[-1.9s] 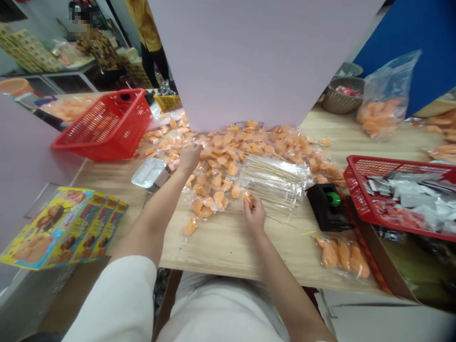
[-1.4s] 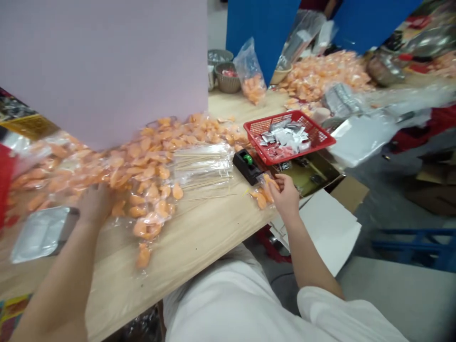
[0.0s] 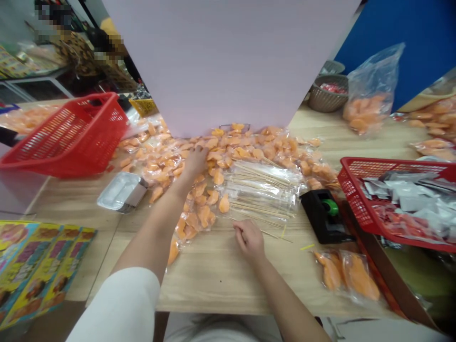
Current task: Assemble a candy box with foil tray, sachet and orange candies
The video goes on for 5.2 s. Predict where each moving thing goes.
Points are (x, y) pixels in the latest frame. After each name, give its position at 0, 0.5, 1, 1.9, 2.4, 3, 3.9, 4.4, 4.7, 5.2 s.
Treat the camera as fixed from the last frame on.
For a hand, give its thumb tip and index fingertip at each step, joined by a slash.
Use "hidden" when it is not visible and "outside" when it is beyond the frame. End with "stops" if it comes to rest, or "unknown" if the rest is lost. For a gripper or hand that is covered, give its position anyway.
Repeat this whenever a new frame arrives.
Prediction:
curved orange candy in clear wrapper: hidden hidden hidden hidden (214, 212) (247, 221) (246, 219) stops
heap of wrapped orange candies: (203, 167) (194, 169) (193, 173) (198, 170) (185, 180) (187, 178) hidden hidden (200, 158) (201, 155)
left hand: (204, 160)/(207, 151) (162, 159)/(163, 145) (184, 179)/(188, 174) (182, 153)/(182, 153) (206, 209)/(200, 211) (179, 216)/(185, 203) unknown
right hand: (239, 227)/(231, 226) (238, 228)/(231, 225) (234, 229)/(227, 226) (234, 226)/(227, 224) (232, 233)/(227, 215) (246, 217)/(245, 215) (246, 214)/(245, 215) (249, 214)/(247, 215) (250, 214)/(248, 217) (245, 213)/(243, 219)

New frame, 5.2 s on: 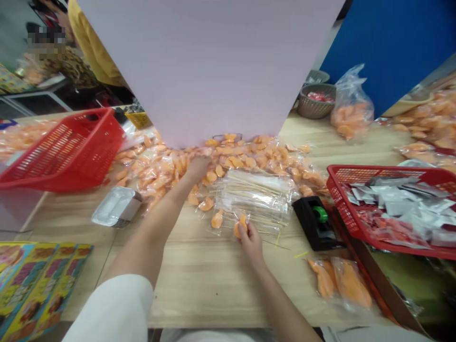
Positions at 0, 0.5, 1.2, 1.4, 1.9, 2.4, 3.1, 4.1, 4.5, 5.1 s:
heap of wrapped orange candies: (196, 166) (195, 164) (200, 166) (191, 163) (175, 176) (177, 178) (177, 172) (177, 175) (178, 176) (180, 179)
left hand: (205, 165)/(211, 161) (231, 160)/(232, 141) (223, 148)/(220, 140) (202, 138)/(198, 133) (153, 145)/(158, 148) (173, 171)/(170, 153) (220, 157)/(222, 151) unknown

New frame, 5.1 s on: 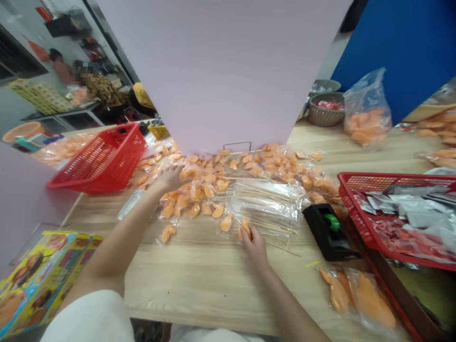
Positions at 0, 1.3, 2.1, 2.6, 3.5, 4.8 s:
curved orange candy in clear wrapper: (244, 228) (245, 227) (246, 227) (245, 227) (246, 228) (212, 218)
heap of wrapped orange candies: (194, 183) (203, 174) (197, 171) (198, 171) (196, 177) (192, 179)
left hand: (190, 179)/(185, 168) (271, 161)/(270, 155) (253, 130)/(254, 138) (263, 140)/(262, 138) (257, 153)/(259, 151) (211, 217)/(215, 214)
right hand: (242, 228)/(242, 232) (242, 228)/(242, 232) (243, 229)/(240, 230) (242, 229)/(240, 230) (243, 228)/(241, 232) (264, 159)/(277, 142)

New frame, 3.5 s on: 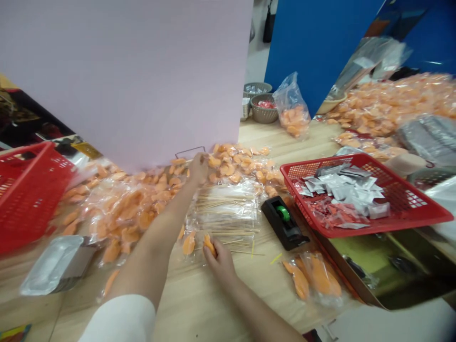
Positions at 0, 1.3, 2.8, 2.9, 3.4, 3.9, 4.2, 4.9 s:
curved orange candy in clear wrapper: (209, 245) (169, 246) (159, 249) (162, 249) (169, 247) stops
heap of wrapped orange candies: (142, 201) (144, 201) (123, 205) (123, 206) (144, 202) (144, 200) (138, 204) (132, 206)
left hand: (209, 160)/(211, 157) (166, 247)/(173, 239) (162, 248)/(164, 244) (164, 248)/(166, 244) (172, 246)/(173, 245) (171, 245)/(173, 243) (171, 247)/(174, 244) (170, 249)/(175, 241)
right hand: (206, 247)/(205, 251) (218, 164)/(227, 145) (149, 204)/(157, 183) (141, 212)/(151, 184) (229, 164)/(246, 151) (237, 160)/(240, 156) (240, 148)/(240, 144) (196, 161)/(196, 161)

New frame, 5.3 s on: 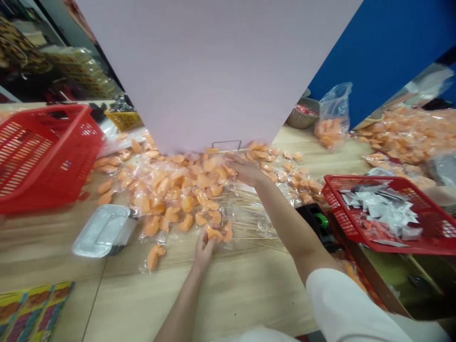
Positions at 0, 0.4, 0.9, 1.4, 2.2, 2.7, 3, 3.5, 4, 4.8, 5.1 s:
left hand: (217, 234)/(217, 228) (215, 231)/(214, 225) (215, 232)/(213, 226) (216, 232)/(216, 227) (210, 230)/(211, 224) (209, 229)/(209, 225) (209, 229)/(209, 224) stops
right hand: (226, 161)/(224, 154) (236, 167)/(236, 154) (215, 167)/(214, 157) (245, 163)/(252, 157) (252, 149)/(255, 144) (255, 162)/(262, 146) (265, 164)/(271, 142) (266, 170)/(275, 143) (209, 165)/(206, 149) (243, 157)/(247, 147) (205, 164)/(205, 156)

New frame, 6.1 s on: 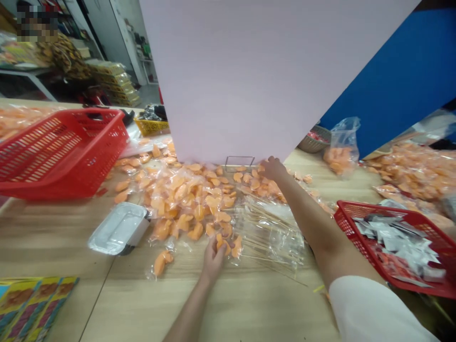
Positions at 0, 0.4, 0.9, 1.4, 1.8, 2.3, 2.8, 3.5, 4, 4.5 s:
right hand: (260, 169)/(259, 163) (240, 179)/(233, 175) (257, 173)/(252, 165) (227, 168)/(223, 169) (265, 161)/(259, 163) (245, 176)/(242, 164) (215, 163)/(211, 164) (230, 160)/(228, 161) (245, 167)/(244, 162) (248, 169)/(247, 167)

